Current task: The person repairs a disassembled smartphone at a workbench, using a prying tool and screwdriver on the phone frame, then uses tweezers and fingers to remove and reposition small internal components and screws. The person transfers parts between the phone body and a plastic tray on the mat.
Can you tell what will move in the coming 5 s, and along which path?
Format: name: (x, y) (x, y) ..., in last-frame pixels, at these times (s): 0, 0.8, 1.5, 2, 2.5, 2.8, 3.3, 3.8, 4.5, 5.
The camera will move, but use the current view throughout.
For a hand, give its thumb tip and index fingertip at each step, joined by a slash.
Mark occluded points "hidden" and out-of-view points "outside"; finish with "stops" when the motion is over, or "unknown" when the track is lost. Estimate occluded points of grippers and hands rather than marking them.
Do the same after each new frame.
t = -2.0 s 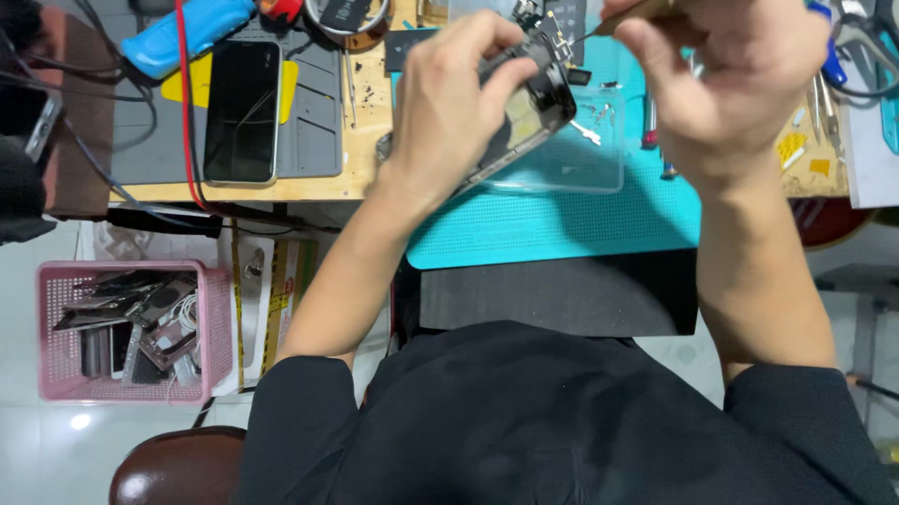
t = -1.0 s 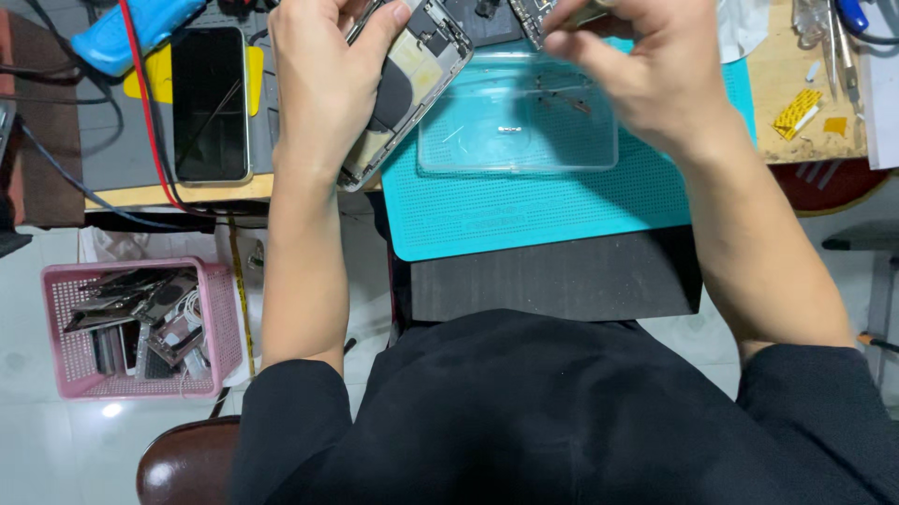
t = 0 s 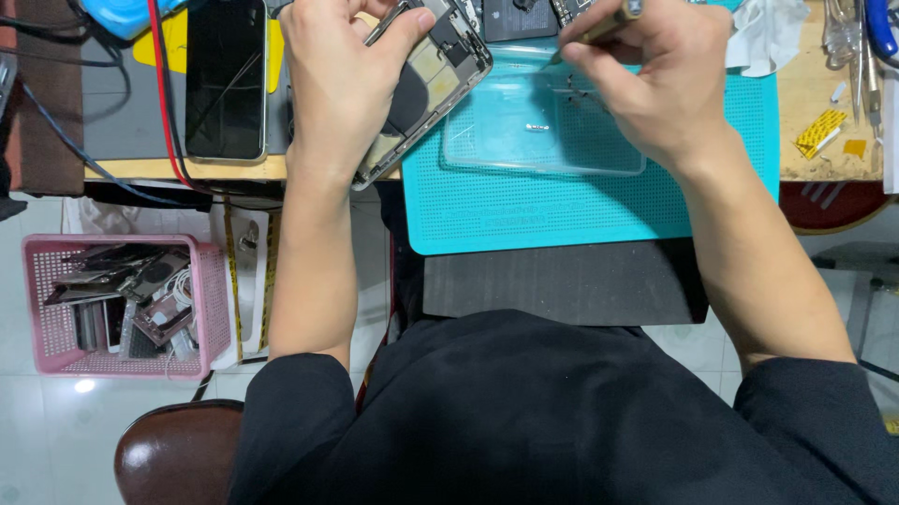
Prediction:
opened smartphone frame: (407, 90) (431, 110) (480, 132) (480, 146) (482, 142) (481, 145) (479, 146) (485, 145) stops
gold precision screwdriver: (601, 28) outside outside outside outside outside (682, 3) (710, 10) (703, 9) (700, 15)
left hand: (428, 13)/(395, 15) (473, 21)/outside (546, 53)/(512, 21) (541, 66)/(500, 51) (535, 62)/(498, 61) (537, 65)/(500, 64) (537, 70)/(492, 62) (548, 71)/(495, 7) (549, 70)/(497, 6) (553, 69)/(505, 5)
right hand: (581, 43)/(578, 39) outside outside outside outside (631, 9)/outside (623, 22)/outside (640, 37)/outside (627, 31)/outside (619, 30)/outside

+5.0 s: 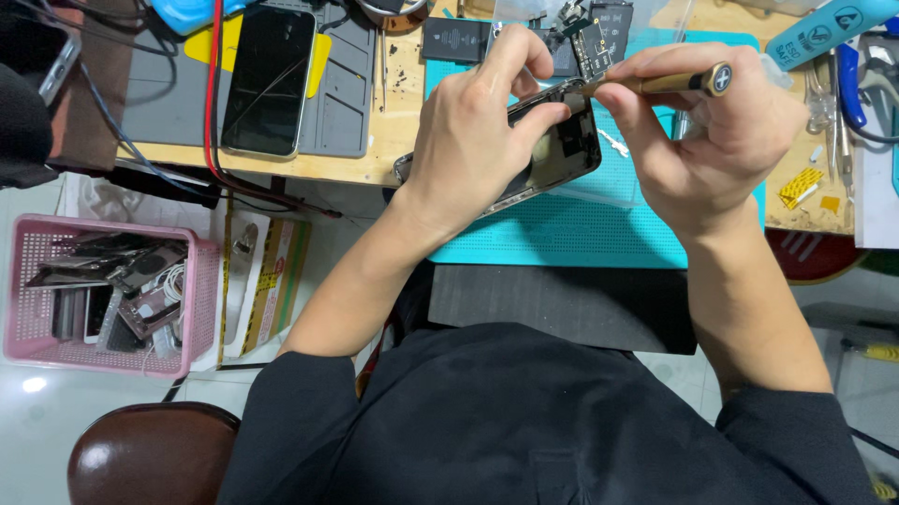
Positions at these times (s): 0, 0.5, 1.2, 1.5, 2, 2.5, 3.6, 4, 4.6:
opened smartphone frame: (514, 154) (522, 149) (516, 138) (517, 137) (522, 133) (523, 128) (540, 80) (568, 114) (566, 136)
gold precision screwdriver: (657, 84) (611, 75) (594, 53) (597, 51) (594, 45) (578, 43) (646, 31) (666, 27) (660, 43)
left hand: (564, 108)/(536, 64) (568, 95)/(543, 54) (556, 86)/(529, 56) (555, 89)/(531, 57) (560, 79)/(529, 55) (556, 67)/(528, 45) (547, 13)/outside (569, 50)/(569, 33) (579, 69)/(575, 62)
right hand: (608, 88)/(651, 69) (606, 68)/outside (589, 51)/outside (591, 49)/outside (605, 51)/(598, 15) (595, 52)/(591, 8) outside (619, 42)/(627, 29) (612, 63)/(621, 53)

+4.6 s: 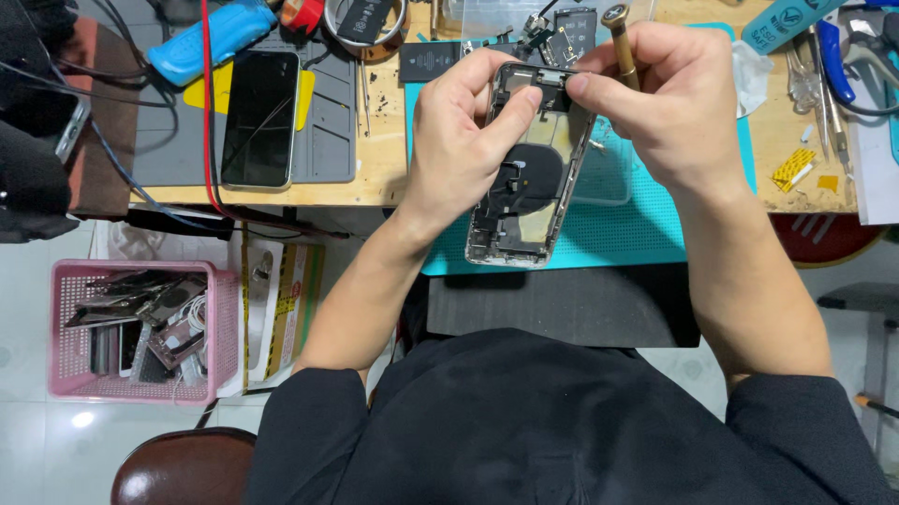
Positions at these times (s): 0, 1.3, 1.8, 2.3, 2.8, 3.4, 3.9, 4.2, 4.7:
opened smartphone frame: (531, 166) (462, 131) (489, 134) (531, 143) stops
gold precision screwdriver: (624, 56) (605, 75) (640, 58) (606, 109) (603, 121) (598, 130) (592, 139) (589, 145) (604, 135)
left hand: (535, 93)/(531, 85) (459, 62)/(455, 3) (495, 69)/(501, 49) (538, 89)/(535, 53) (545, 94)/(539, 53) (544, 85)/(552, 60) (540, 85)/(551, 68) (537, 86)/(547, 73) (536, 87)/(541, 76)
right hand: (572, 82)/(582, 71) (600, 94)/(607, 80) (607, 78)/(620, 61) (596, 101)/(589, 88) (591, 97)/(591, 93) (593, 95)/(589, 96) (589, 98)/(582, 90) (582, 98)/(578, 89) (581, 97)/(604, 95)

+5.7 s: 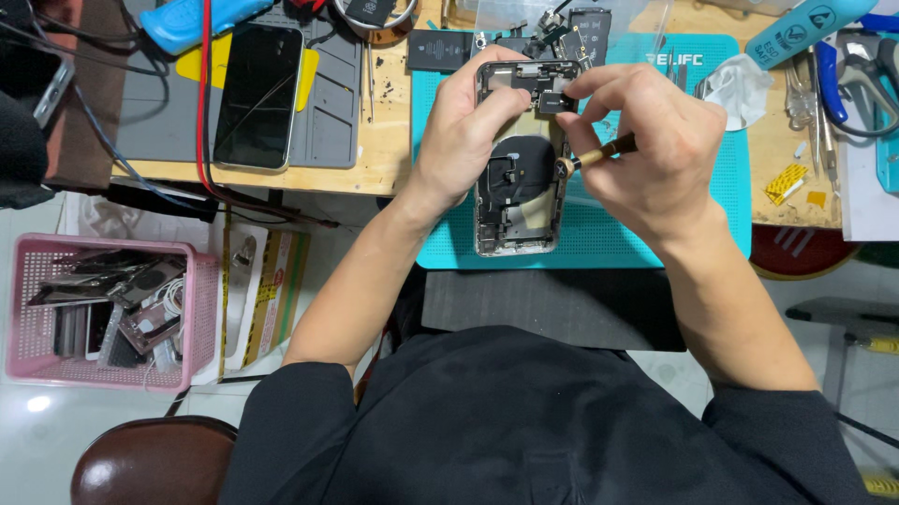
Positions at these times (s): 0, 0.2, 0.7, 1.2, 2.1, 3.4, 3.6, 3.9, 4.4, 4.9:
opened smartphone frame: (524, 160) (524, 160) (521, 158) (518, 143) (551, 138) (556, 144) (556, 144) (555, 145) (550, 148) (550, 151)
gold precision screwdriver: (596, 154) (595, 154) (593, 157) (614, 124) (643, 69) (646, 77) (646, 77) (643, 80) (637, 71) (636, 70)
small rectangular metal phone component: (552, 102) (552, 102) (550, 102) (577, 138) hidden hidden hidden hidden hidden hidden
left hand: (522, 95)/(532, 80) (524, 95)/(533, 76) (524, 97)/(527, 81) (520, 81)/(524, 69) (549, 89)/(543, 52) (560, 98)/(548, 66) stops
right hand: (570, 106)/(598, 113) (571, 107)/(600, 115) (569, 105)/(597, 114) (592, 144)/(607, 120) (571, 89)/(585, 61) (573, 95)/(587, 73) (574, 97)/(587, 73) (571, 99)/(585, 77) stops

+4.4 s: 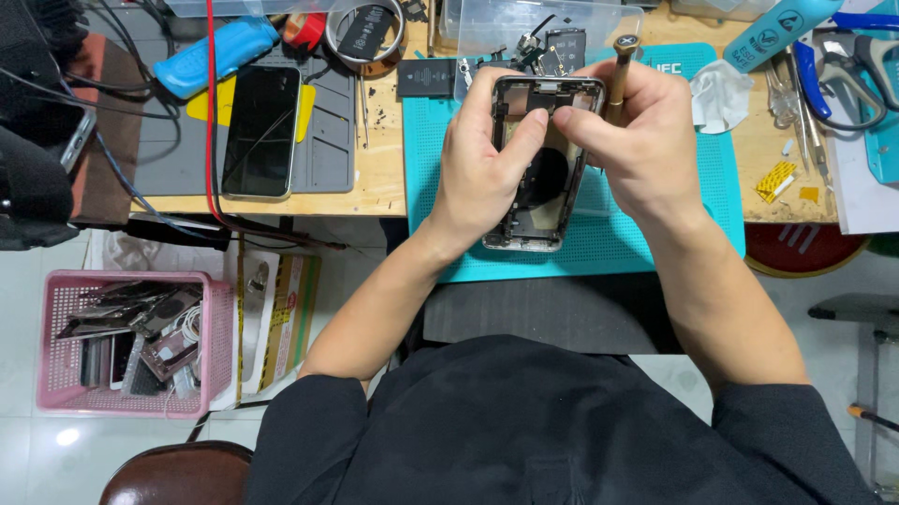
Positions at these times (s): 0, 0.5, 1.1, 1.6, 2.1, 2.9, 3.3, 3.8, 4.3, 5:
opened smartphone frame: (539, 164) (541, 167) (537, 165) (452, 130) (456, 148) (466, 148) (486, 155) (502, 162) (534, 165) (537, 165)
gold precision screwdriver: (618, 87) (618, 86) (611, 85) (655, 90) (599, 105) (642, 109) (642, 134) (668, 114) (659, 90) (661, 87)
left hand: (541, 115)/(532, 88) (542, 116)/(533, 89) (539, 115)/(530, 90) (457, 74)/(450, 20) (447, 80)/(460, 56) (456, 92)/(472, 92) (489, 101)/(501, 96) (522, 127)/(520, 111) (564, 161)/(554, 134) (559, 147)/(548, 135)
right hand: (561, 115)/(567, 94) (558, 115)/(565, 95) (560, 108)/(563, 90) (673, 49)/(650, 81) (578, 123)/(589, 109) (608, 134)/(620, 129) (613, 159)/(623, 154) (640, 124)/(651, 114) (637, 89)/(647, 93) (651, 84)/(653, 92)

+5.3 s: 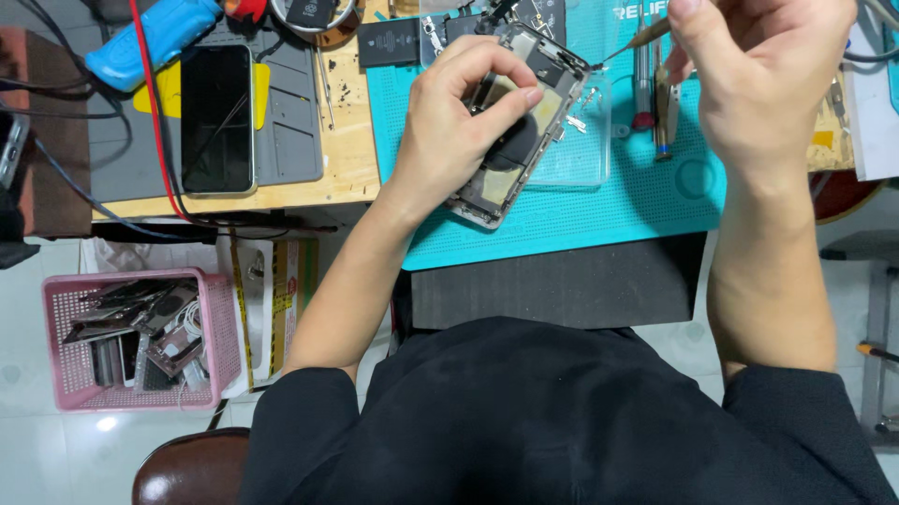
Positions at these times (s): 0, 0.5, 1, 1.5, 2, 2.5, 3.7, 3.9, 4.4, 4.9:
opened smartphone frame: (514, 128) (500, 128) (497, 127) (499, 126) (515, 128) (486, 131) (506, 126) (517, 126) stops
gold precision screwdriver: (655, 31) (642, 72) (625, 80) (647, 70) (660, 47) (604, 113) (575, 145) stops
grey screwdriver with red cap: (643, 79) (643, 79) (643, 79) (643, 79) (643, 79) hidden (752, 20) (681, 47) (646, 61) (650, 62)
left hand: (533, 95)/(520, 87) (517, 96)/(503, 86) (518, 105)/(505, 91) (523, 108)/(512, 93) (541, 119)/(535, 102) (497, 93)/(485, 83) (517, 75)/(508, 68) (525, 76)/(516, 70) (531, 78)/(522, 72) (532, 80)/(523, 75)
right hand: (689, 10)/(683, 20) (623, 80)/(634, 84) (596, 101)/(607, 104) (615, 80)/(623, 88) (645, 53)/(640, 51) (600, 112)/(590, 101) (708, 35)/outside (651, 51)/(715, 5) (612, 67)/(672, 19) (616, 65)/(676, 23)

